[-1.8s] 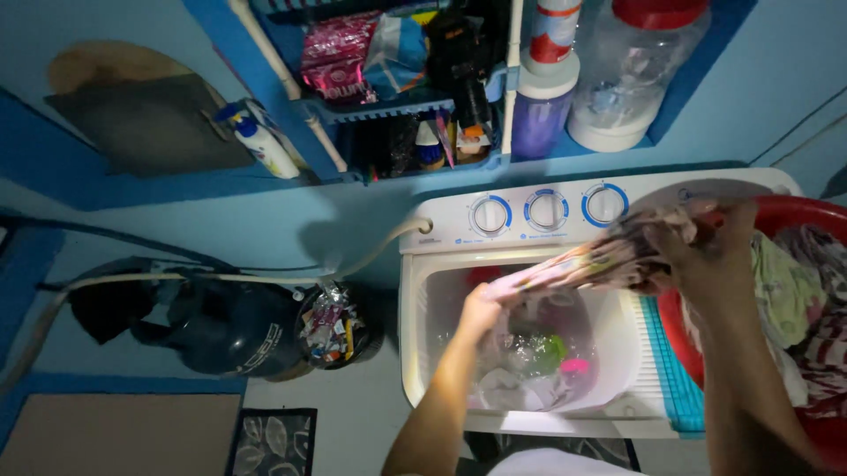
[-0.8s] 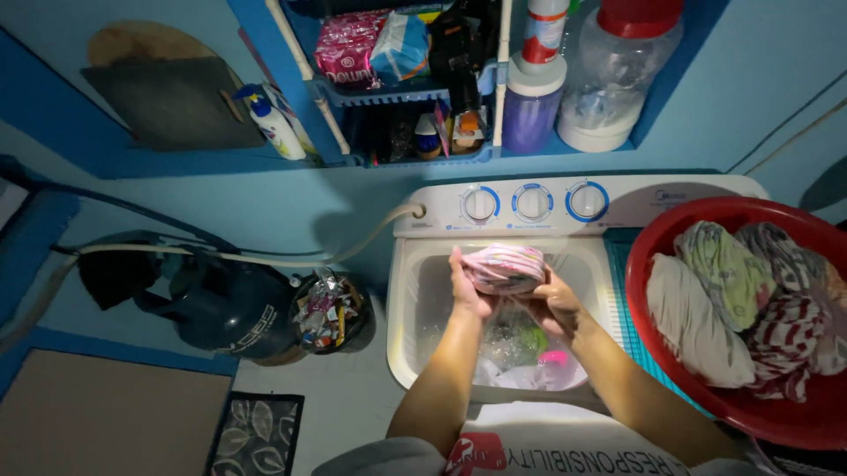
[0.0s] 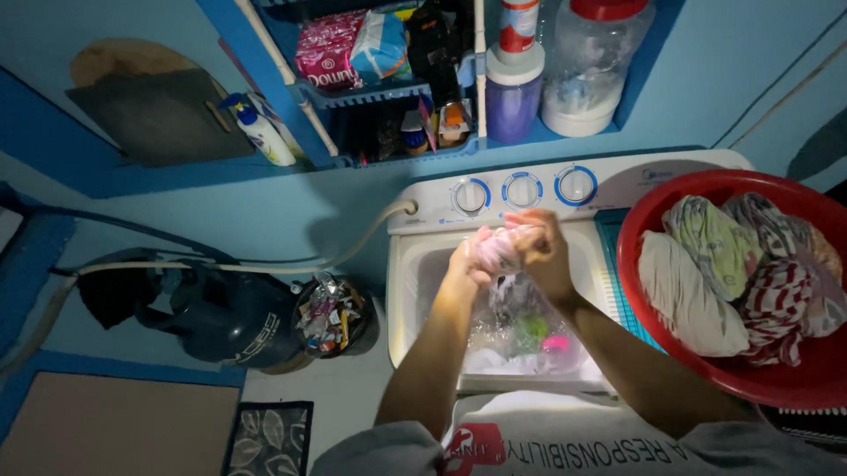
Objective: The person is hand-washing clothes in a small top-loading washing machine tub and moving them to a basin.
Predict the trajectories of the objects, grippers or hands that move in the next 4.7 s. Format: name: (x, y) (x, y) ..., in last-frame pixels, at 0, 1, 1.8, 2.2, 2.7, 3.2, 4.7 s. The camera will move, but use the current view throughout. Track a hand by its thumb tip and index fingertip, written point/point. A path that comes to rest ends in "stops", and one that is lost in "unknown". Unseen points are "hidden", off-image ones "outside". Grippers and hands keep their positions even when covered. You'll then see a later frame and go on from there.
pink patterned garment: (498, 250) (528, 280) (493, 263) (513, 254) (601, 224) (782, 197) (823, 258)
left hand: (493, 225)/(500, 227) (531, 269)/(528, 265) (510, 247)/(507, 256) (484, 228)/(502, 243) (564, 183)/(578, 194) (810, 132)/(767, 120) (562, 238)/(561, 226)
right hand: (517, 235)/(517, 218) (464, 304)/(461, 303) (517, 253)/(510, 248) (539, 245)/(536, 235) (642, 224)/(642, 220) (792, 224)/(795, 220) (585, 233)/(585, 230)

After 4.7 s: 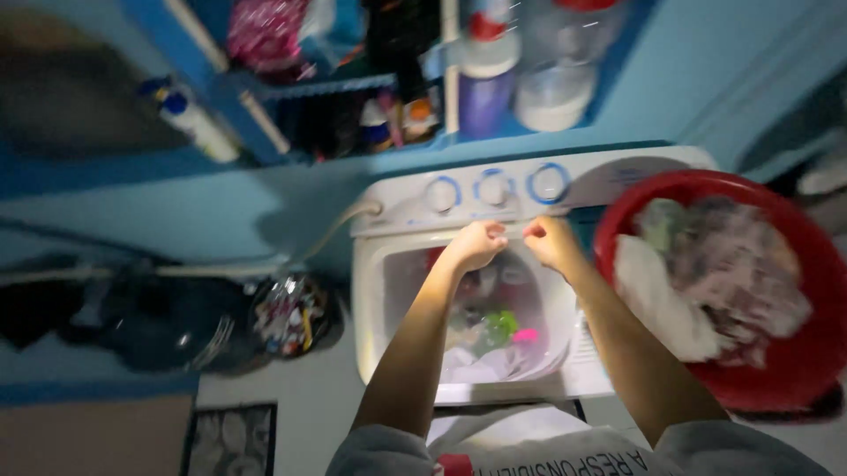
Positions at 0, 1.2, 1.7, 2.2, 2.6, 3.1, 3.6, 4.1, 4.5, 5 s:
small cream cloth: hidden (441, 341) (461, 287) (448, 284) (469, 327) (453, 367) (456, 318) (473, 277) (484, 264) (472, 252)
left hand: (503, 240)/(503, 228) (440, 323)/(430, 318) (431, 282)/(449, 286) (451, 277)/(462, 280) (435, 321)/(429, 331) (464, 380)/(445, 352) (450, 308)/(463, 310) (471, 291)/(467, 264) (490, 279)/(475, 235) (448, 232)/(454, 227)
right hand: (526, 235)/(527, 232) (455, 332)/(444, 330) (458, 288)/(461, 284) (438, 283)/(449, 282) (485, 307)/(491, 312) (470, 389)/(472, 371) (464, 322)/(454, 314) (498, 277)/(487, 278) (494, 235)/(466, 244) (510, 208)/(494, 222)

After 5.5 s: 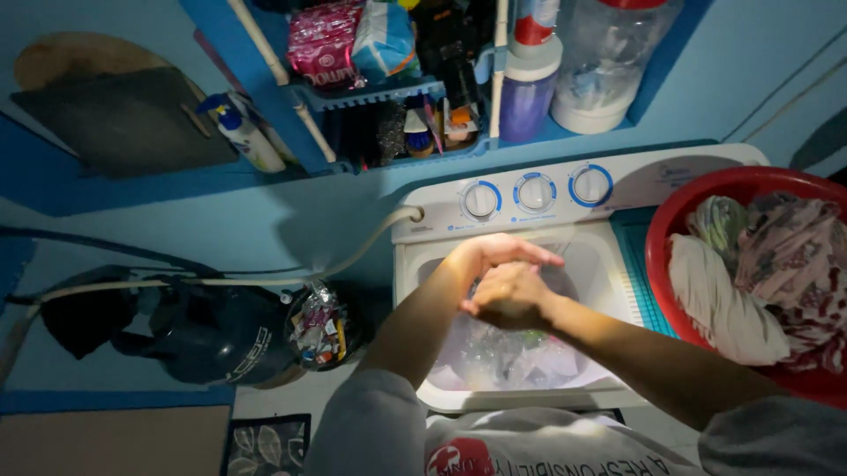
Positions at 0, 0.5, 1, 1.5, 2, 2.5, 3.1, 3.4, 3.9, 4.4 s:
small cream cloth: hidden hidden hidden (498, 262) (525, 259) (680, 190) (816, 203) (807, 202) outside hidden
left hand: (542, 259)/(560, 259) (544, 280)/(540, 277) (539, 268)/(528, 263) (505, 237)/(514, 257) (493, 235)/(503, 239) (625, 146)/(631, 153) (794, 165)/(789, 147) (782, 163)/(759, 155) (745, 166)/(742, 168) (509, 304)/(509, 304)
right hand: (469, 308)/(490, 310) (467, 321)/(469, 314) (471, 316)/(475, 307) (504, 284)/(504, 277) (550, 263)/(544, 247) (693, 219)/(691, 213) (807, 239)/(819, 251) (800, 235)/(808, 245) (808, 195)/(810, 191) (544, 292)/(543, 289)

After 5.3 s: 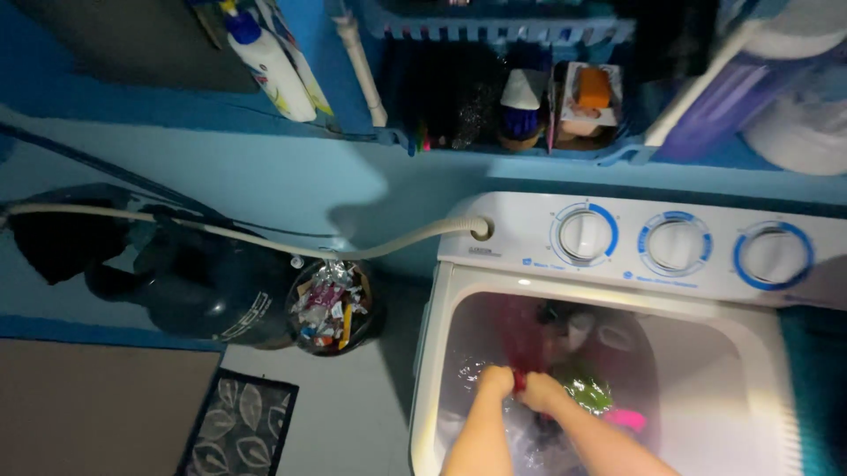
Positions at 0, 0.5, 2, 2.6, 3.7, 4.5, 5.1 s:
small red garment: (521, 357) (564, 380) (515, 392) (573, 393) (567, 352) (617, 354) (605, 367)
left hand: (506, 366)/(497, 370) (496, 337)/(532, 335) (522, 424)/(494, 379) (546, 424)/(530, 329) (509, 311)/(543, 307) (574, 288)/(576, 290) (650, 369)/(671, 369)
right hand: (517, 397)/(526, 392) (602, 370)/(589, 351) (550, 393)/(553, 388) (605, 398)/(583, 372) (584, 381)/(594, 339) (664, 326)/(676, 308) (529, 402)/(530, 392)

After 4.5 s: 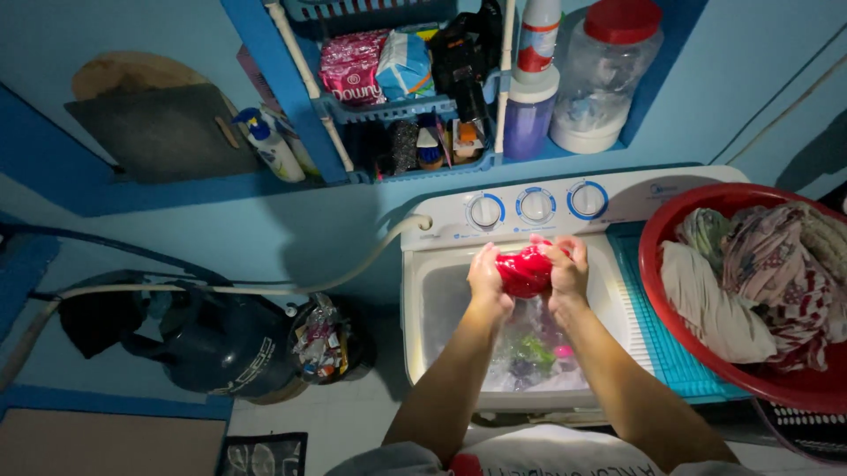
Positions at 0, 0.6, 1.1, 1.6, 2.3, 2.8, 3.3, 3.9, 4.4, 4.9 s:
small red garment: (524, 271) (518, 278) (513, 283) (509, 288) (574, 244) outside (824, 265) (795, 265) (839, 278) hidden
left hand: (492, 243)/(495, 245) (548, 278)/(564, 277) (537, 283)/(534, 281) (517, 286)/(516, 288) (546, 205)/(553, 212) outside/(816, 165) (823, 227)/(797, 208) (797, 236)/(786, 217) (677, 221)/(674, 216) (489, 324)/(488, 328)
right hand: (546, 247)/(550, 236) (482, 322)/(482, 316) (474, 322)/(476, 318) (491, 314)/(492, 312) (599, 248)/(599, 246) outside (836, 300)/outside (793, 295)/(804, 279) (692, 227)/(696, 217) (530, 329)/(528, 320)

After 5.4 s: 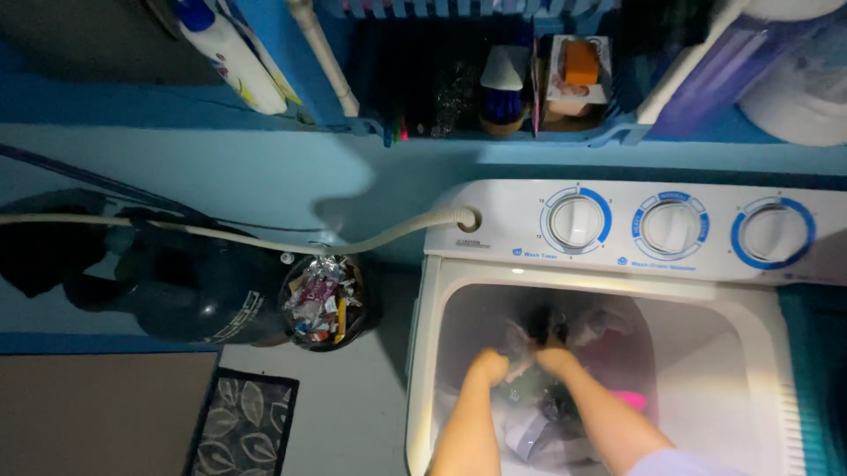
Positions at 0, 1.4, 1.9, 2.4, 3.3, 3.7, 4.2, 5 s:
black garment: (540, 331) (566, 337) (564, 337) (541, 351) (781, 380) (524, 340) (523, 338) (628, 327)
left hand: (506, 361)/(499, 356) (496, 310)/(492, 306) (516, 356)/(512, 341) (485, 394)/(484, 380) (771, 452)/(771, 405) (519, 365)/(517, 355) (514, 371)/(499, 339) (472, 289)/(485, 273)
right hand: (528, 344)/(545, 330) (664, 343)/(682, 344) (541, 346)/(554, 334) (573, 372)/(572, 367) (761, 407)/(769, 328) (516, 360)/(527, 340) (521, 382)/(523, 366) (752, 323)/(720, 323)

